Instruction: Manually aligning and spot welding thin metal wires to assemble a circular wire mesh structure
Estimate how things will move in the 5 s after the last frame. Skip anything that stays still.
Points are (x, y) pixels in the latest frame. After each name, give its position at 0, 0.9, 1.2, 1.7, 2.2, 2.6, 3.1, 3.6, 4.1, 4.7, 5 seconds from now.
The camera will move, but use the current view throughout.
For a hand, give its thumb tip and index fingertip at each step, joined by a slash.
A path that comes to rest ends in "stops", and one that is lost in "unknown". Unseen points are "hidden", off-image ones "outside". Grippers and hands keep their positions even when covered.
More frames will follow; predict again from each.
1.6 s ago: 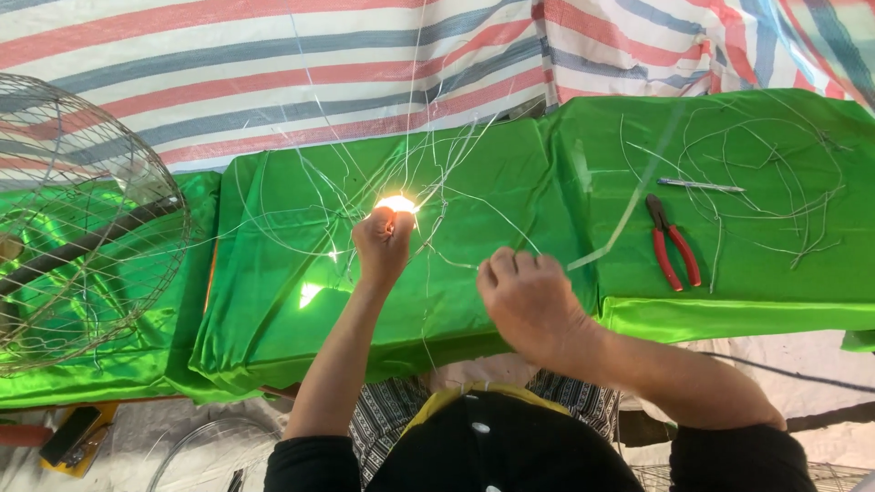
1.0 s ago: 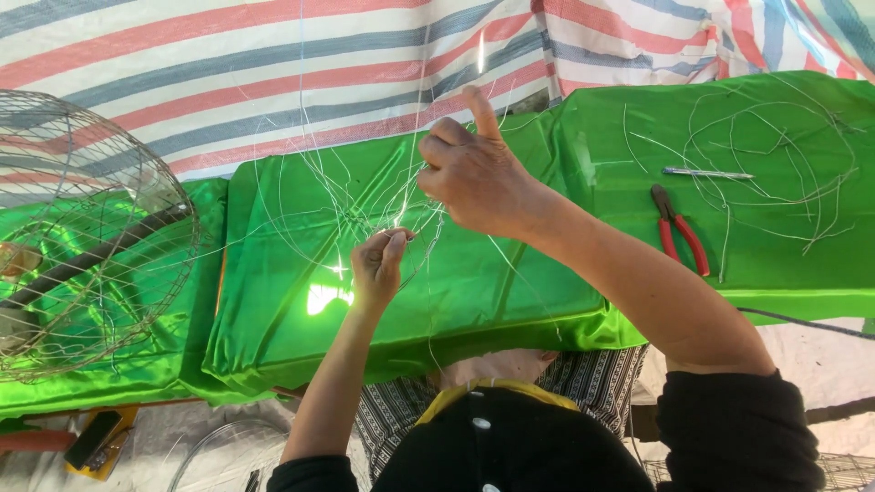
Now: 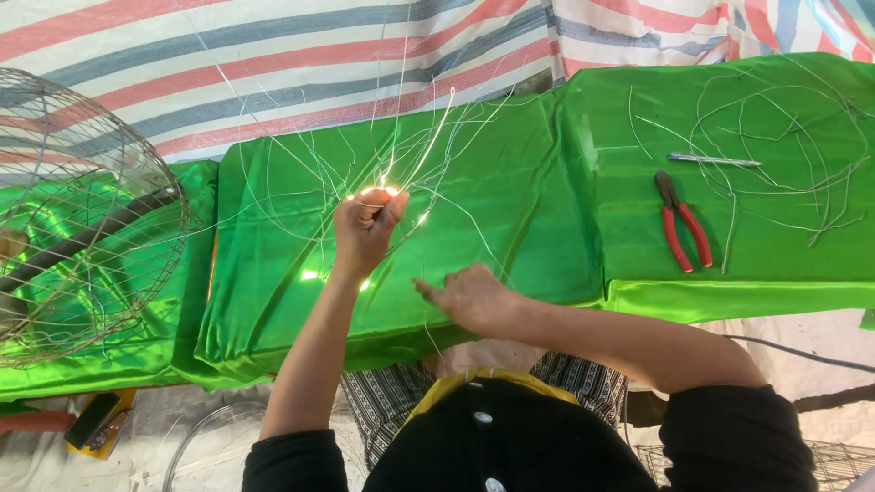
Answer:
wire ring frame with loose radiating strands: (376, 194) (349, 167) (368, 201) (362, 226) (372, 238) (372, 238) (369, 236) (366, 239) stops
left hand: (404, 197)/(396, 217) (367, 155)/(362, 175) (369, 217)/(360, 217) (404, 251)/(398, 254) (415, 266)/(411, 261) (416, 262)/(413, 259) (416, 263)/(409, 260) (414, 263)/(393, 258) (412, 266)/(402, 263) (407, 273)/(407, 270) (410, 263)/(410, 271)
right hand: (462, 301)/(426, 287) (406, 250)/(390, 224) (444, 165)/(438, 183) (417, 186)/(424, 203) (466, 205)/(458, 196) (428, 254)/(440, 224) (454, 227)/(442, 236) (481, 213)/(463, 224) (430, 258)/(436, 223) (377, 286)/(374, 268) (368, 271)/(367, 268)

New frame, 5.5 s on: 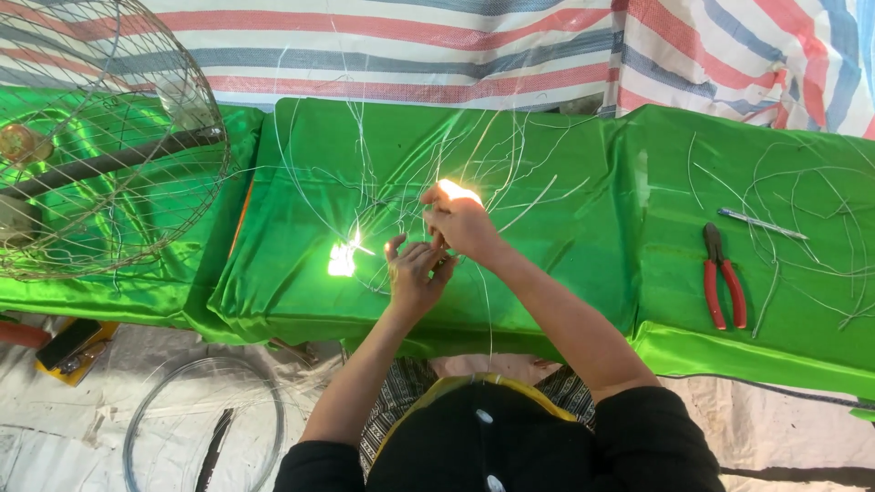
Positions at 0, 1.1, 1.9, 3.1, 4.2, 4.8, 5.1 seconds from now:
left hand: (455, 258)/(446, 262) (448, 248)/(441, 251) (440, 254)/(431, 261) (432, 258)/(423, 264) (423, 244)/(419, 254) (436, 254)/(427, 261) (437, 257)/(425, 260)
right hand: (428, 213)/(421, 204) (466, 268)/(453, 234) (440, 271)/(436, 273) (478, 249)/(475, 237) (455, 256)/(448, 251) (449, 267)/(449, 258) (436, 291)/(445, 275)

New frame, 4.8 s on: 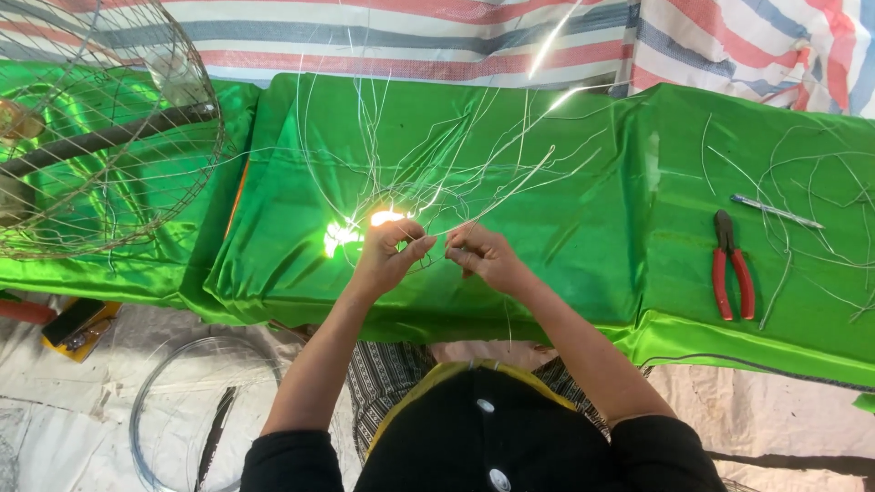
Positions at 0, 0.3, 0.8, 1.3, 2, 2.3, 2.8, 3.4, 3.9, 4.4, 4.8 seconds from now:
left hand: (435, 238)/(426, 246) (436, 241)/(424, 245) (430, 258)/(428, 253) (430, 249)/(434, 253) (431, 254)/(418, 254) (427, 267)/(427, 242) unknown
right hand: (448, 252)/(448, 243) (435, 276)/(445, 259) (433, 270)/(436, 273) (436, 268)/(441, 275) stops

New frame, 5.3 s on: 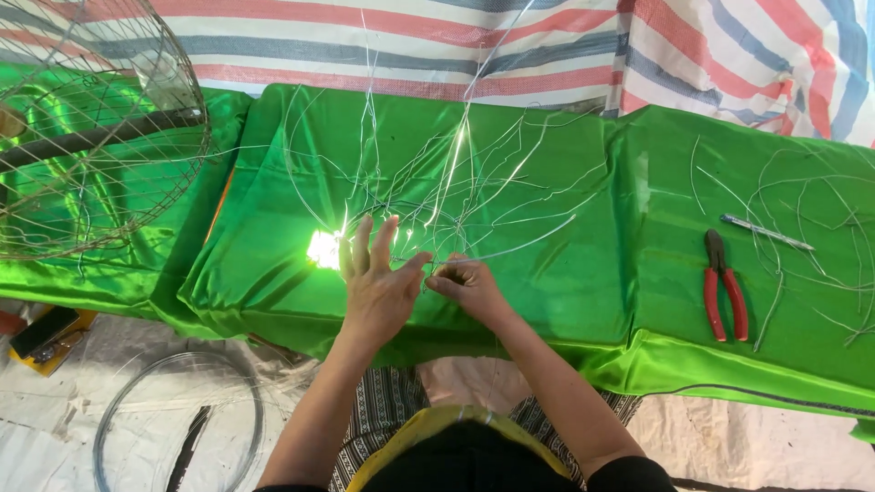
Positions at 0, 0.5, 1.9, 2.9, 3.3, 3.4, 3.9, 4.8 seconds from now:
left hand: (422, 269)/(425, 258) (420, 263)/(413, 263) (441, 265)/(447, 259) (412, 260)/(418, 260) (406, 265)/(410, 263) stops
right hand: (426, 282)/(434, 289) (428, 281)/(435, 288) (431, 282)/(434, 285) (449, 265)/(443, 273) (434, 279)/(433, 272) (427, 288)/(427, 280) (442, 273)/(440, 272) (425, 273)/(423, 262)

